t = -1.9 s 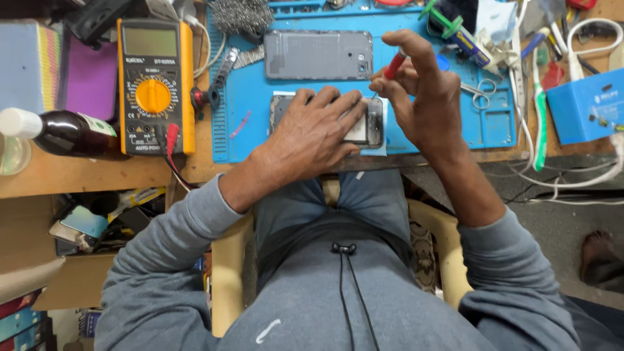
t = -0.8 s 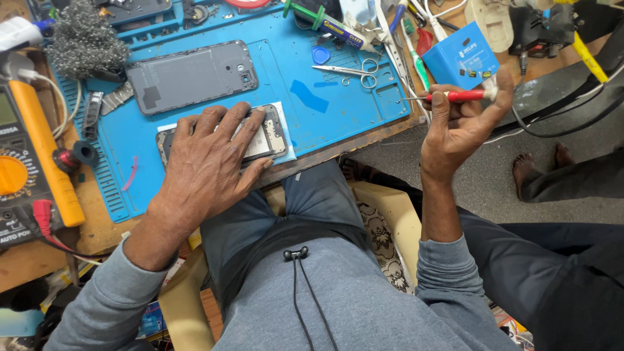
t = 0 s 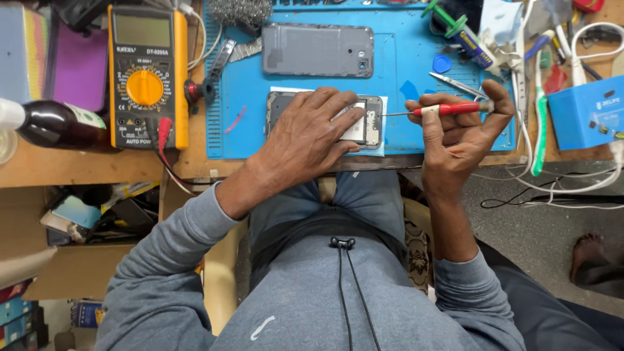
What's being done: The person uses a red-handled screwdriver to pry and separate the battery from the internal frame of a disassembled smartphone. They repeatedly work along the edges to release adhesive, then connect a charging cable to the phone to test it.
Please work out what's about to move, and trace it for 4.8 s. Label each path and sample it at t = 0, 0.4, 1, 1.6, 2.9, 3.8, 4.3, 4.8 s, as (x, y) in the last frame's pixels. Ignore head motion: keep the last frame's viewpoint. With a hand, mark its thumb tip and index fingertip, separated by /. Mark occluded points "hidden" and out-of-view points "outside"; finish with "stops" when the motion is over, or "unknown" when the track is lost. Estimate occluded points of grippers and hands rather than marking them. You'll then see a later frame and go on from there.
red-handled screwdriver: (445, 110) (441, 110) (442, 110) (439, 112) (402, 99) (412, 89) (403, 93) (424, 101)
left hand: (356, 148)/(359, 110) (356, 149)/(365, 109) (357, 149)/(377, 114) stops
right hand: (430, 107)/(482, 88) (425, 107)/(474, 88) (427, 108)/(477, 89) (425, 110)/(474, 93) (385, 106)/(403, 73) (397, 96)/(429, 55) (389, 100)/(406, 66) (404, 111)/(443, 81)

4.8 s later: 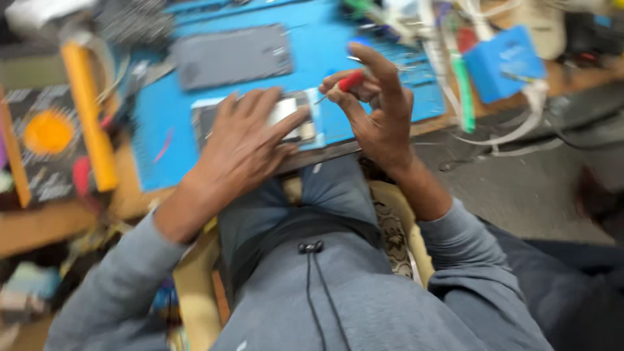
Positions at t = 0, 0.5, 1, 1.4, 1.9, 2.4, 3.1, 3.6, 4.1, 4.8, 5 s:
red-handled screwdriver: (348, 83) (493, 112) (488, 104) (480, 89) (455, 87) (490, 92) (494, 92) (447, 108) (434, 100) (434, 97) (429, 94)
left hand: (295, 152)/(308, 106) (292, 152)/(305, 110) (293, 153)/(304, 111) (301, 130)/(306, 111) (368, 105)/(368, 93) (364, 90)/(362, 97) (378, 68)/(363, 70) (353, 81)/(359, 96) (348, 76)/(356, 97) (338, 80)/(328, 79) (349, 74)/(332, 82)
right hand: (334, 97)/(359, 60) (477, 108)/(539, 102) (474, 99)/(536, 92) (468, 84)/(536, 72) (443, 81)/(505, 61) (478, 89)/(544, 72) (480, 89)/(554, 80) (427, 106)/(516, 94) (414, 97)/(506, 84) (421, 101)/(488, 83) (415, 92)/(486, 75)

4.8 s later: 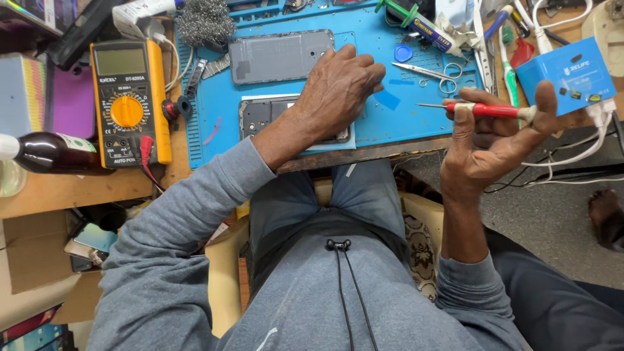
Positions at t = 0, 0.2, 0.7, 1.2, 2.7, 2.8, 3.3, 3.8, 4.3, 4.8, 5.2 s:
red-handled screwdriver: (478, 110) (472, 106) (450, 102) (444, 112) (288, 79) (276, 77) (271, 73) (266, 70) (266, 73) (444, 96) (438, 97)
left hand: (379, 86)/(369, 85) (390, 81)/(372, 88) (365, 76)/(365, 103) (365, 97)/(370, 118) (273, 130)/(268, 107) (278, 132)/(268, 107) (284, 151)/(267, 109) (284, 150)/(259, 106) (278, 150)/(249, 96) (274, 154)/(252, 108) (275, 153)/(250, 107)
right hand: (463, 113)/(541, 99) (457, 104)/(538, 91) (428, 99)/(516, 86) (426, 109)/(500, 92) (280, 83)/(282, 42) (276, 86)/(266, 44) (257, 80)/(248, 48) (257, 75)/(249, 34) (265, 79)/(251, 48) (439, 90)/(490, 64) (430, 92)/(479, 69)

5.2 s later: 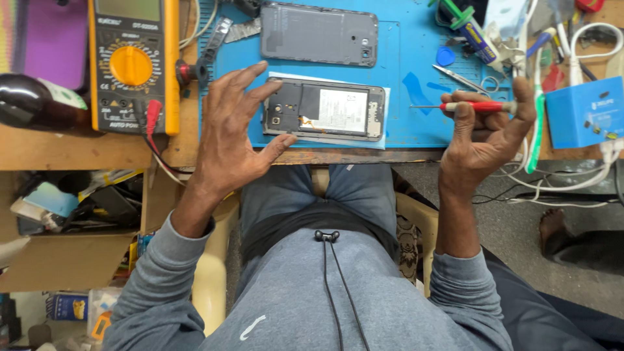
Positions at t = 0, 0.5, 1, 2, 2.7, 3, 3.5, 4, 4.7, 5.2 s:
red-handled screwdriver: (468, 107) (449, 75) (444, 76) (446, 77) (412, 64) (421, 61) (410, 60) (407, 56) (416, 65) (480, 72)
left hand: (294, 138)/(277, 84) (352, 145)/(353, 90) (371, 137)/(366, 86) (369, 152)/(372, 87) (366, 148)/(371, 88) (361, 145)/(372, 89) (357, 143)/(370, 92) (358, 144)/(371, 90) (357, 145)/(371, 92) (355, 140)/(373, 90)
right hand: (461, 101)/(515, 87) (441, 66)/(484, 48) (438, 67)/(476, 50) (436, 73)/(480, 53) (398, 72)/(414, 42) (404, 65)/(425, 25) (392, 60)/(407, 27) (386, 62)/(410, 24) (394, 65)/(422, 27) (461, 72)/(537, 43)

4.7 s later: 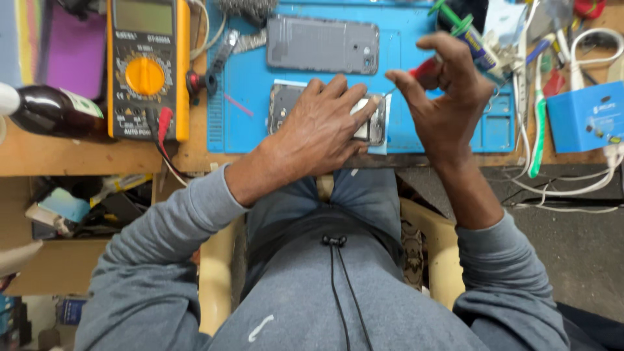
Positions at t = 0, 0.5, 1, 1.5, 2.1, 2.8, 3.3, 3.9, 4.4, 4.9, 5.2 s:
red-handled screwdriver: (417, 72) (481, 78) (564, 164) (558, 162) (445, 123) (437, 127) (439, 126) (438, 127) (436, 127) (436, 131) (434, 132)
left hand: (360, 150)/(374, 99) (359, 145)/(376, 96) (359, 144)/(376, 99) (345, 149)/(357, 95) (343, 155)/(355, 120) (351, 166)/(370, 130) (353, 173)/(378, 135) (350, 173)/(373, 135) stops
right hand: (396, 72)/(423, 36) (462, 79)/(536, 49) (553, 157)/(621, 154) (549, 156)/(613, 157) (437, 118)/(495, 100) (429, 124)/(480, 100) (430, 122)/(485, 100) (430, 124)/(485, 102) (427, 125)/(482, 104) (426, 128)/(480, 108) (422, 131)/(477, 110)

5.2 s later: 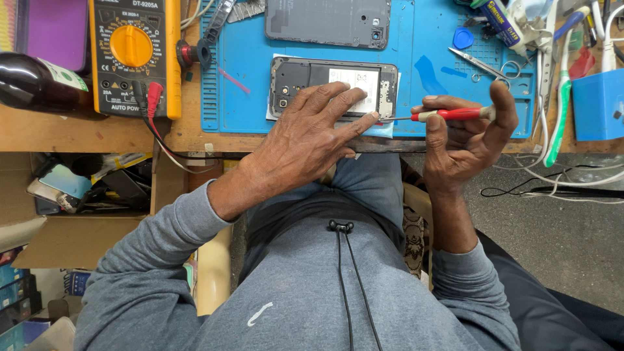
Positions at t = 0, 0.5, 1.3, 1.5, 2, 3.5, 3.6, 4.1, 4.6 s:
red-handled screwdriver: (445, 115) (445, 115) (391, 115) (398, 114) (423, 111) (416, 111) (411, 109) (427, 105) (455, 89)
left hand: (352, 156)/(375, 116) (352, 156)/(377, 117) (341, 155)/(372, 115) (340, 153)/(365, 115) (348, 158)/(375, 113) (355, 156)/(381, 112) stops
right hand: (432, 113)/(494, 92) (434, 113)/(496, 93) (373, 123)/(389, 91) (374, 117)/(396, 84) (398, 113)/(427, 84) (400, 114)/(423, 83) (396, 113)/(411, 88) (404, 106)/(436, 78) (442, 86)/(514, 61)

